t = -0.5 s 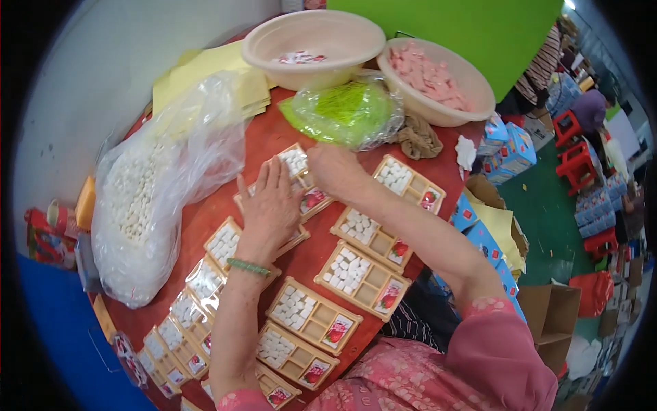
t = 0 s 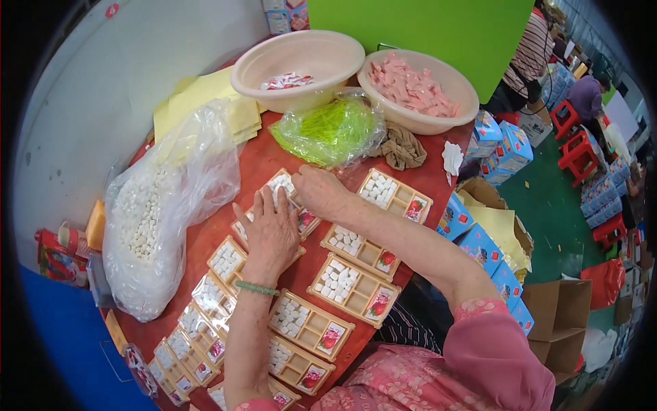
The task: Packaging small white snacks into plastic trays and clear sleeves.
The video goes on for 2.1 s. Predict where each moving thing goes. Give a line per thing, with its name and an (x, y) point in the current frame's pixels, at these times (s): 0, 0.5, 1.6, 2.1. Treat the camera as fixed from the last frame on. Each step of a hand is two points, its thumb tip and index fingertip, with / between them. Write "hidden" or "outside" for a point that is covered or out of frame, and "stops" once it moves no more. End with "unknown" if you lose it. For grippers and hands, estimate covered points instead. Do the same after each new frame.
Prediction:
left hand: (292, 212)/(277, 190) (293, 207)/(274, 187) (183, 350)/(180, 347) outside
right hand: (299, 190)/(300, 184) (387, 159)/(383, 157) (422, 132)/(423, 131) (399, 150)/(393, 140)

